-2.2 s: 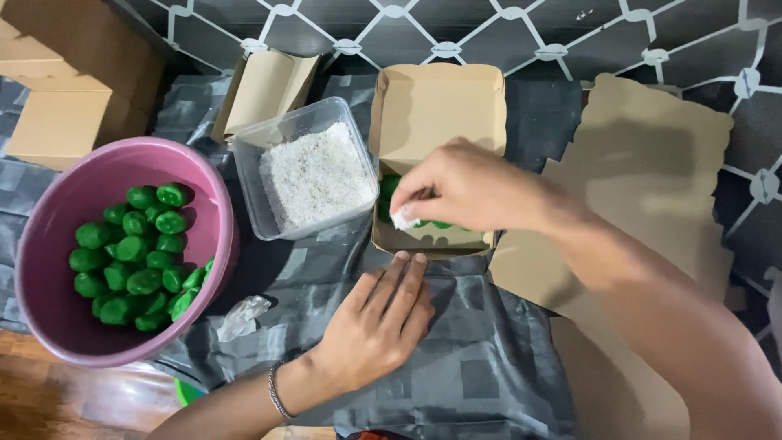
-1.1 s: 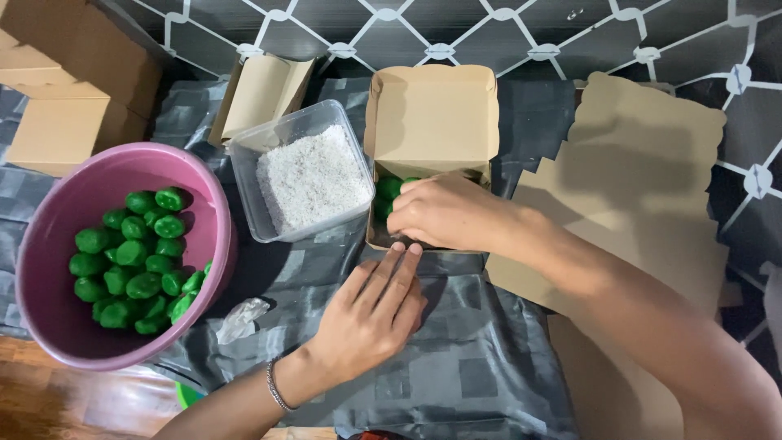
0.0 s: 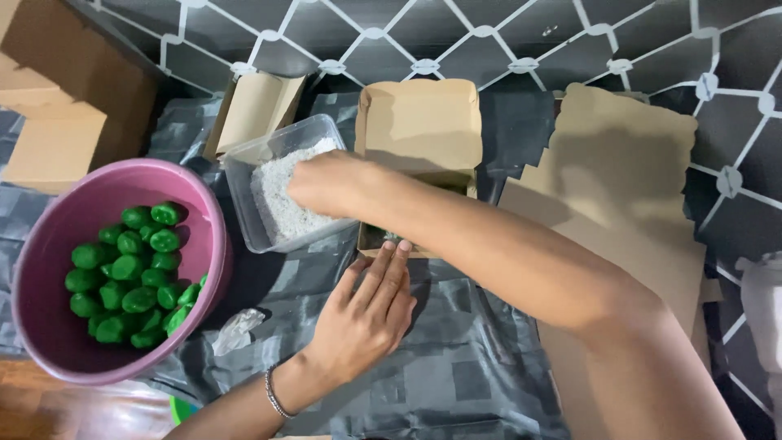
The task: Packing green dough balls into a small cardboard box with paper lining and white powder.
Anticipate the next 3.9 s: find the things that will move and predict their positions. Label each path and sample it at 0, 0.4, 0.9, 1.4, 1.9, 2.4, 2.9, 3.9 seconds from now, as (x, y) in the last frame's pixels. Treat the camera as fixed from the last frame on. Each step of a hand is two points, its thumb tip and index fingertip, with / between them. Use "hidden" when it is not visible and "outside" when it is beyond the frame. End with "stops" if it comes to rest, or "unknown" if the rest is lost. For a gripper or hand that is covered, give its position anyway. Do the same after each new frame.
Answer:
left hand: (417, 297)/(406, 278) (414, 296)/(405, 276) (416, 299)/(405, 276) (417, 301)/(405, 283) (421, 304)/(405, 293) (421, 303)/(405, 292) (420, 304)/(406, 292) (416, 306)/(409, 282)
right hand: (335, 186)/(333, 203) (335, 181)/(335, 192) (324, 193)/(324, 200) (356, 196)/(344, 191) (417, 239)/(417, 243) (420, 238)/(421, 246) (430, 232)/(434, 244) (353, 167)/(349, 182)

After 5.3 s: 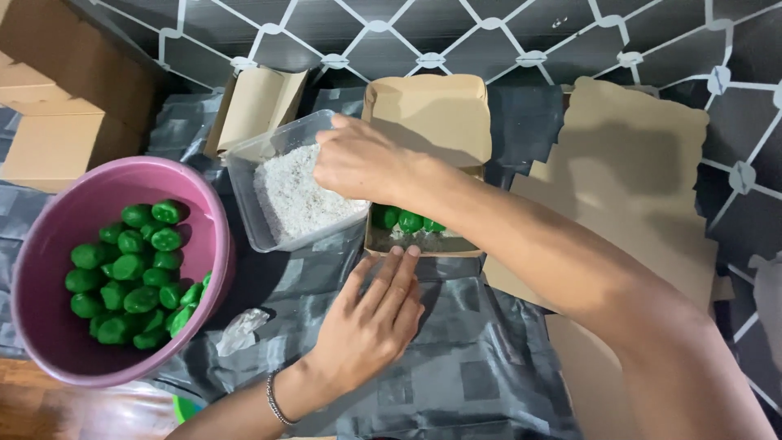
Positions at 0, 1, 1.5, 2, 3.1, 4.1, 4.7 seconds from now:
left hand: (423, 302)/(411, 287) (422, 298)/(413, 287) (426, 299)/(415, 286) (431, 305)/(420, 289) (432, 309)/(419, 289) (288, 232)/(295, 236) (226, 329)/(236, 348)
right hand: (348, 166)/(355, 183) (440, 224)/(425, 215) (476, 223)/(483, 236) (477, 226)/(492, 244) (407, 226)/(425, 239) (422, 233)/(435, 235) (407, 224)/(399, 228)

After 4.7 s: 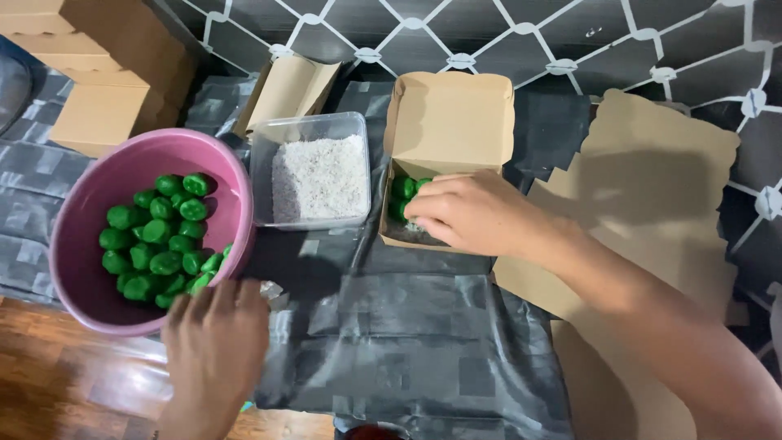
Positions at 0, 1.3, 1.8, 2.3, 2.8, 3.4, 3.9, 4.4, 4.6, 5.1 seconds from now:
crumpled white tissue: (271, 295) (297, 295) (289, 286) (293, 286) (302, 273) (320, 283) (326, 277) (315, 289) stops
left hand: (239, 296)/(247, 315) (294, 298)/(295, 291) (280, 293)/(283, 290) (283, 292)/(283, 285) (292, 275)/(296, 278) (310, 293)/(308, 293) (315, 299)/(313, 278) (325, 308)/(300, 277) (317, 305)/(304, 288) (298, 302)/(303, 293)
right hand: (420, 214)/(412, 218) (300, 292)/(303, 299) (301, 270)/(293, 282) (302, 283)/(313, 285) (314, 278)/(299, 280) (310, 272)/(301, 274) (314, 288)/(295, 271) (312, 290)/(303, 280) (313, 299)/(311, 290) (309, 296)/(281, 281)

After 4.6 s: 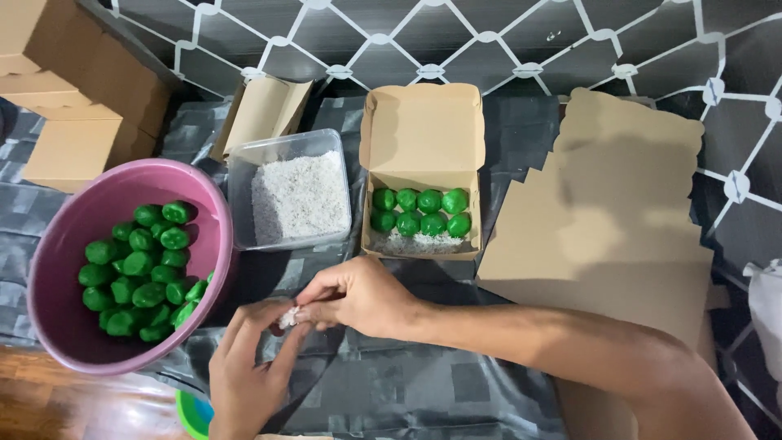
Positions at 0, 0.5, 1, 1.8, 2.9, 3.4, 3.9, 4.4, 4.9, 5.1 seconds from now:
crumpled white tissue: (291, 318) (292, 312) (285, 341) (293, 295) (297, 307) (292, 307) (288, 301) (282, 305) (276, 309) (276, 309)
left hand: (303, 325)/(289, 309) (282, 324)/(287, 315) (276, 350)/(280, 343) (290, 312)/(290, 309) (289, 318)/(290, 312) (274, 313)/(282, 316) (276, 314)/(282, 314) (289, 296)/(281, 283) (338, 159)/(340, 146) (350, 134)/(337, 106)
right hand: (297, 319)/(296, 310) (293, 316)/(264, 303) (299, 314)/(277, 310) (297, 310)/(307, 304) (295, 307)/(292, 306) (290, 310)/(274, 306) (285, 316)/(286, 319) (348, 325)/(314, 307) (514, 140)/(512, 99) (531, 129)/(517, 103)

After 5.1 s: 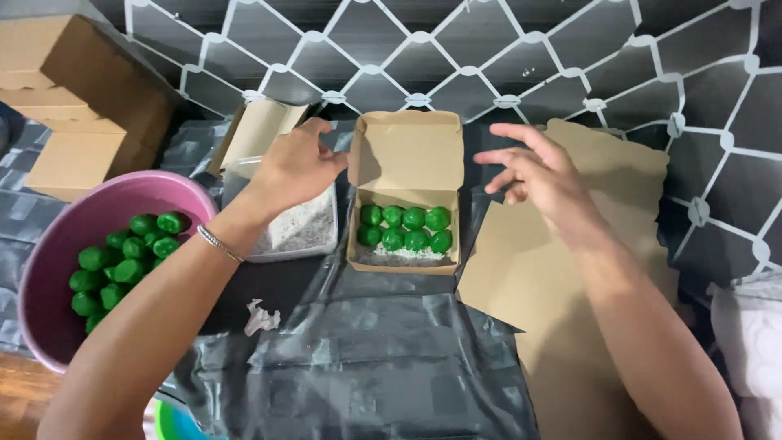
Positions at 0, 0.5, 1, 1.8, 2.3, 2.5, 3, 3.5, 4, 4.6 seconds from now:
small cardboard box with green dough balls: (406, 196) (410, 194) (409, 211) (414, 216) (413, 217) stops
left hand: (341, 155)/(330, 130) (354, 179)/(358, 162) (343, 190)/(343, 176) (348, 199)/(357, 197) (351, 243)/(371, 203) (360, 255)/(373, 206) (362, 250)/(370, 206) (359, 243)/(368, 208) (363, 241)/(374, 212) (362, 236)/(358, 195)
right hand: (504, 156)/(493, 133) (466, 179)/(469, 147) (479, 201)/(470, 168) (477, 204)/(467, 196) (473, 210)/(466, 204) (475, 221)/(459, 205) (471, 259)/(448, 214) (462, 252)/(446, 216) (463, 247)/(453, 220) (454, 236)/(439, 203)

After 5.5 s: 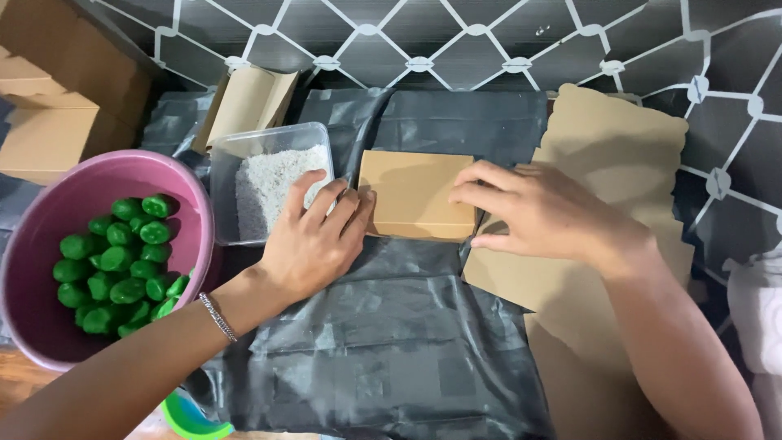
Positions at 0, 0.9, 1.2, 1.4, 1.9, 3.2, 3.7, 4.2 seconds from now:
small cardboard box with green dough balls: (418, 194) (418, 194) (418, 194) (418, 194) (418, 194) (450, 145) (424, 190) (359, 163)
left hand: (359, 219)/(370, 197) (423, 261)/(426, 179) (418, 269)/(418, 185) (395, 268)/(377, 182) (392, 265)/(370, 172) (409, 170)/(377, 101) (398, 213)/(364, 149) (306, 198)/(282, 146)
right hand: (479, 242)/(447, 198) (448, 205)/(445, 143) (430, 220)/(429, 159) (447, 203)/(455, 144) (442, 224)/(472, 143) (512, 122)/(496, 92) (417, 242)/(401, 155) (452, 177)/(447, 120)

